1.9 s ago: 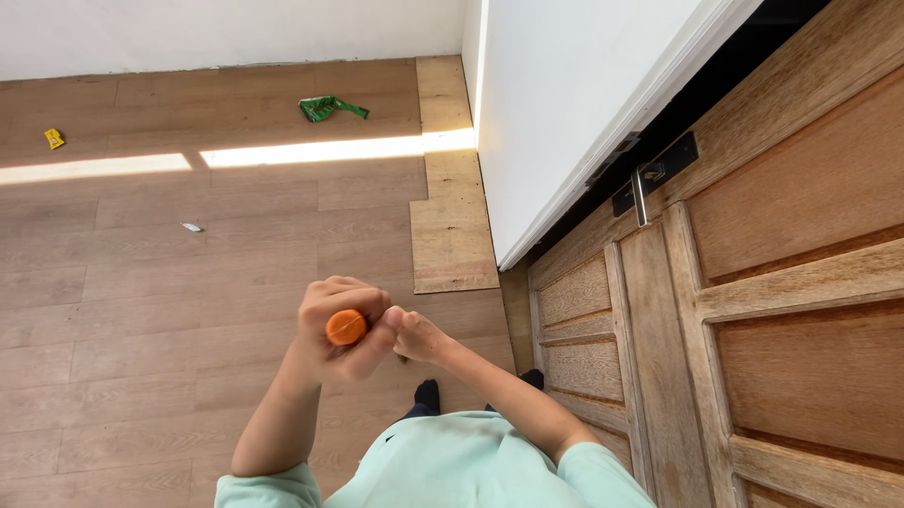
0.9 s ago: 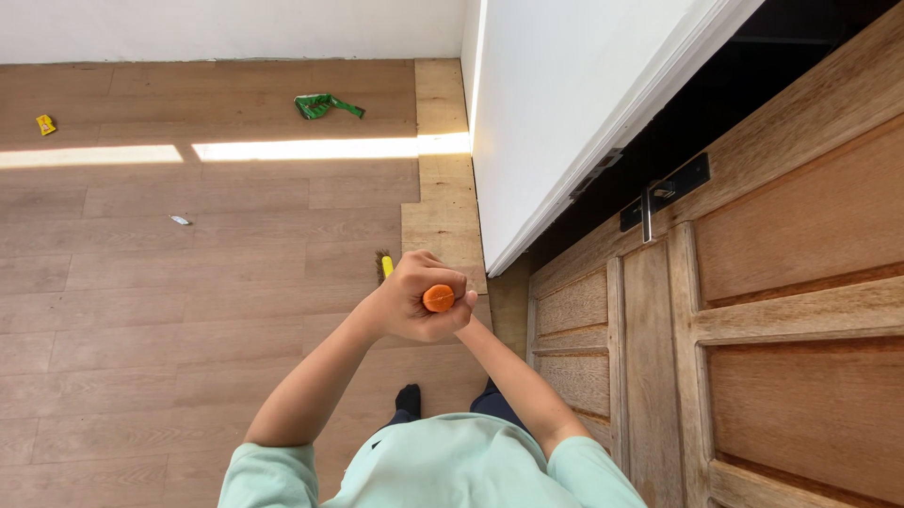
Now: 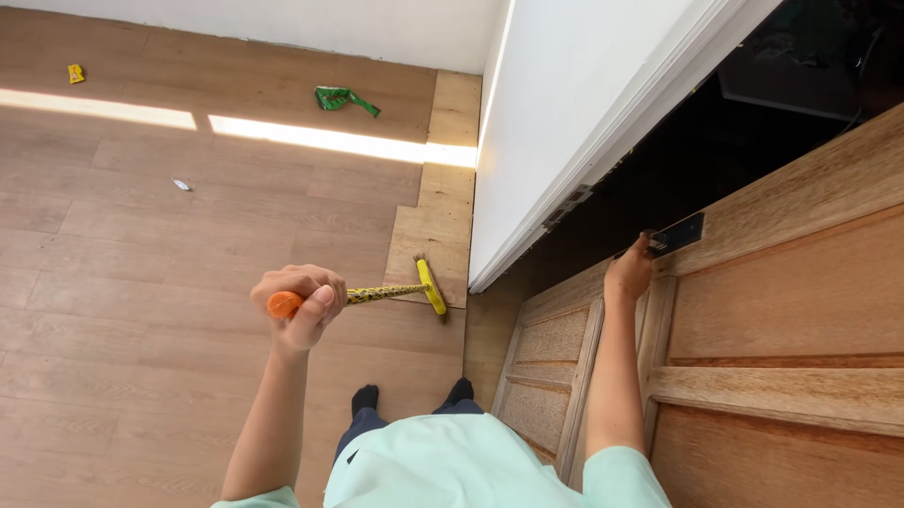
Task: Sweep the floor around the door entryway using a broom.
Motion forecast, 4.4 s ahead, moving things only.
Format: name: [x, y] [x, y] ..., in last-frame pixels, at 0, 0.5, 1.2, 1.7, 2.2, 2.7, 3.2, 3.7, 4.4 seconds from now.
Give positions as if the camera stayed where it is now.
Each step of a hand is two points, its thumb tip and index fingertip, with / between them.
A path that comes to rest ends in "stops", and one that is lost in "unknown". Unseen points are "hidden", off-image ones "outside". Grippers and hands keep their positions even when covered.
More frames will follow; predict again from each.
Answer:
yellow broom with patterned handle and orange cap: [376, 294] [352, 324] [320, 344] [311, 353] [297, 378] [391, 320] [411, 303] [410, 274] [336, 291]
wooden panelled door: [633, 388] [602, 376] [602, 365] [600, 368] [572, 450] stops
left hand: [329, 287]/[311, 314] [300, 322]/[282, 353] [256, 339]/[245, 372] [253, 345]/[236, 378] [236, 372]/[228, 405] [354, 358]/[343, 378] [383, 259]/[375, 274] [363, 291]/[357, 283] [247, 233]/[240, 236]
right hand: [625, 254]/[645, 233] [588, 232]/[609, 217] [575, 220]/[586, 210] [563, 222]/[570, 215] [468, 299]/[468, 253] [415, 305]/[406, 294] [411, 309]/[419, 307] [414, 279]/[415, 282] [359, 301]/[363, 317]

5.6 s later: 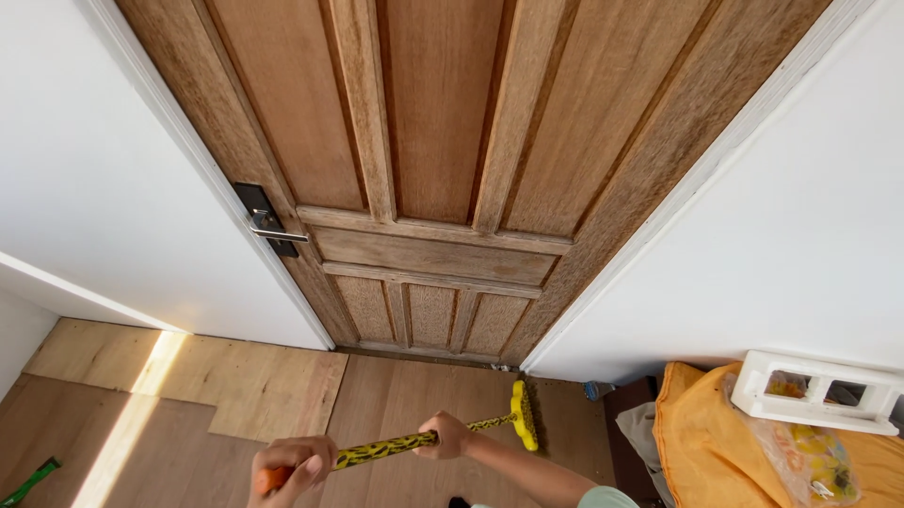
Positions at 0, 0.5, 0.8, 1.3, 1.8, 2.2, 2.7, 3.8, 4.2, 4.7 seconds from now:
yellow broom with patterned handle and orange cap: [417, 440] [340, 425] [365, 373] [340, 336] [276, 329] [387, 360] [268, 310] [279, 356] [327, 362] [280, 347]
left hand: [316, 462]/[296, 487] [339, 472]/[315, 476] [293, 344]/[271, 351] [238, 300]/[221, 307] [194, 305]/[173, 302] [314, 334]/[290, 334] [241, 264]/[217, 272] [254, 331]/[233, 350] [304, 340]/[283, 351] [175, 305]/[159, 318]
right hand: [417, 451]/[430, 451] [316, 438]/[327, 446] [366, 392]/[377, 400] [354, 353]/[361, 361] [284, 347]/[295, 354] [406, 371]/[410, 380] [274, 314]/[281, 322] [298, 355]/[307, 367] [335, 365]/[345, 369] [315, 354]/[323, 366]

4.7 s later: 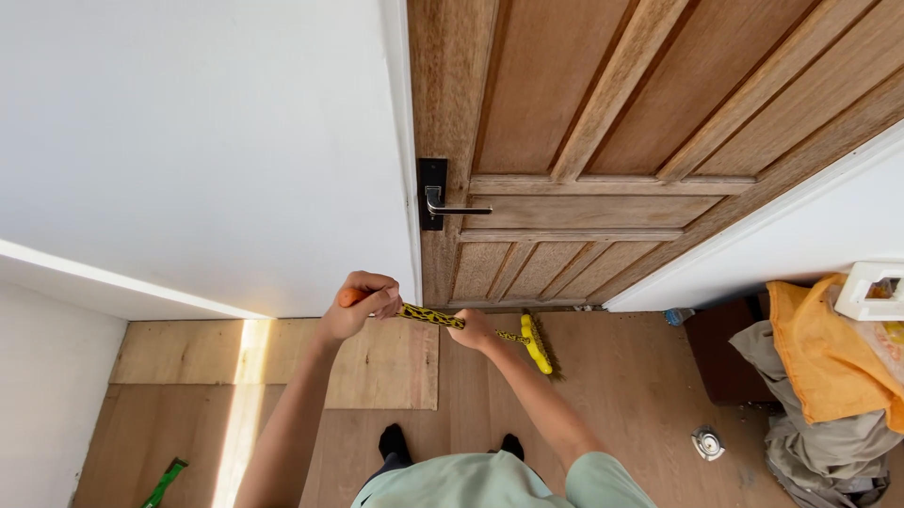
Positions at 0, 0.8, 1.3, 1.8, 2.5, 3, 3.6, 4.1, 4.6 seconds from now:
yellow broom with patterned handle and orange cap: [449, 320] [389, 324] [396, 311] [460, 341] [557, 330] [567, 338] [550, 332] [496, 337] [550, 352]
left hand: [390, 293]/[377, 309] [340, 296]/[329, 316] [334, 269]/[316, 292] [486, 342]/[452, 343] [575, 321]/[555, 331] [604, 339]/[582, 339] [562, 334]/[533, 327] [498, 338]/[473, 322] [523, 361]/[501, 349]
right hand: [450, 323]/[460, 333] [394, 330]/[405, 337] [400, 316]/[408, 328] [424, 341]/[424, 341] [521, 337]/[529, 342] [529, 349]/[529, 352] [525, 340]/[524, 345] [467, 340]/[468, 346] [539, 348]/[546, 360]

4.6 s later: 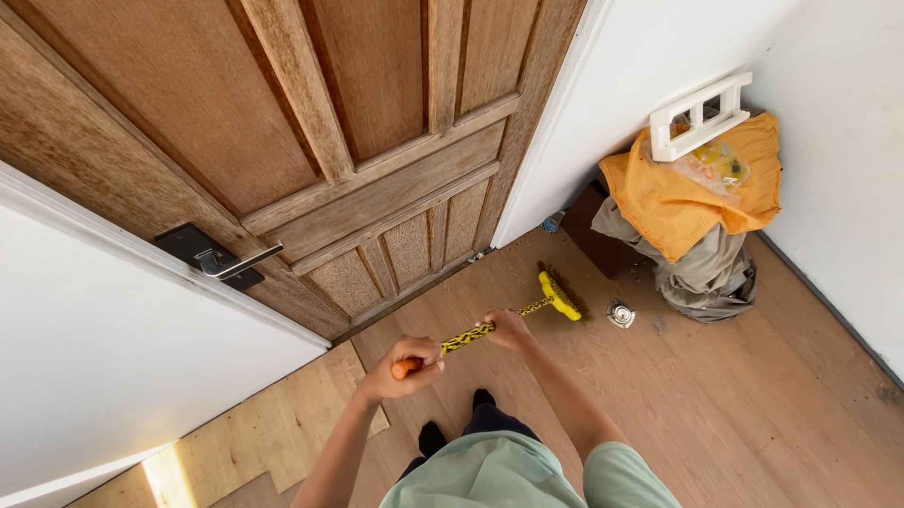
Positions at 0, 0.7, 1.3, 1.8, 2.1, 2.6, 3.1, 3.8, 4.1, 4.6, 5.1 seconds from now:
yellow broom with patterned handle and orange cap: [477, 333] [525, 307] [611, 271] [592, 313] [591, 289] [520, 323] [464, 330] [392, 386] [426, 370] [520, 300] [509, 288]
left hand: [441, 371]/[415, 373] [556, 293]/[529, 302] [656, 241]/[625, 257] [699, 292]/[681, 300] [623, 304]/[613, 314] [593, 287]/[568, 311] [465, 338]/[455, 349] [355, 404]/[354, 421] [446, 373]/[435, 384] [504, 317]/[508, 328] [592, 233]/[576, 233]
right hand: [475, 327]/[488, 333] [490, 321]/[502, 324] [563, 292]/[573, 299] [532, 323]/[540, 326] [564, 296]/[565, 296] [479, 338]/[486, 336] [447, 340]/[459, 338] [383, 396]/[396, 390] [398, 385]/[399, 385] [506, 305]/[515, 303] [457, 306]/[462, 315]

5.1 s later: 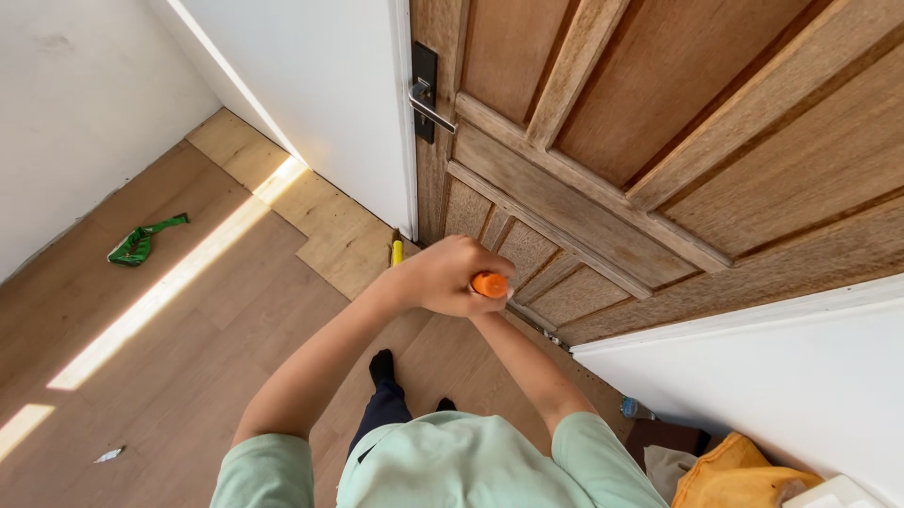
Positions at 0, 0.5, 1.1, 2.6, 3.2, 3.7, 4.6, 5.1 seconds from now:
yellow broom with patterned handle and orange cap: [441, 272] [474, 306] [375, 223] [297, 165] [316, 154] [343, 154] [362, 160] [340, 208]
left hand: [504, 301]/[500, 290] [447, 264]/[439, 272] [399, 177]/[374, 185] [270, 115]/[258, 125] [235, 63]/[248, 91] [357, 133]/[353, 138] [388, 144]/[382, 149] [291, 142]/[301, 178]
right hand: [420, 252]/[413, 260] [473, 315]/[486, 323] [369, 237]/[387, 246] [304, 188]/[324, 192] [339, 197]/[358, 182] [344, 178]/[342, 172] [356, 191]/[365, 178] [343, 256]/[348, 250]

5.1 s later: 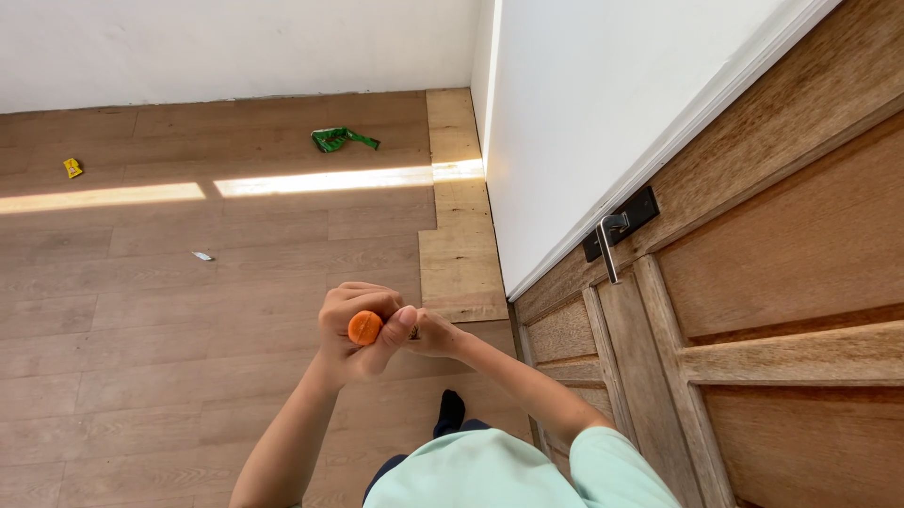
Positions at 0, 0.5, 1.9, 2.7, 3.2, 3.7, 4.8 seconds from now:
yellow broom with patterned handle and orange cap: [410, 333] [401, 402] [342, 454] outside [257, 483] outside [150, 498]
left hand: [405, 308]/[386, 335] [382, 482]/[372, 495] outside outside outside outside outside
right hand: [384, 339]/[394, 337] [395, 382]/[419, 376] [365, 427]/[368, 422] outside [303, 448]/[309, 447] outside [205, 444]/[227, 455]

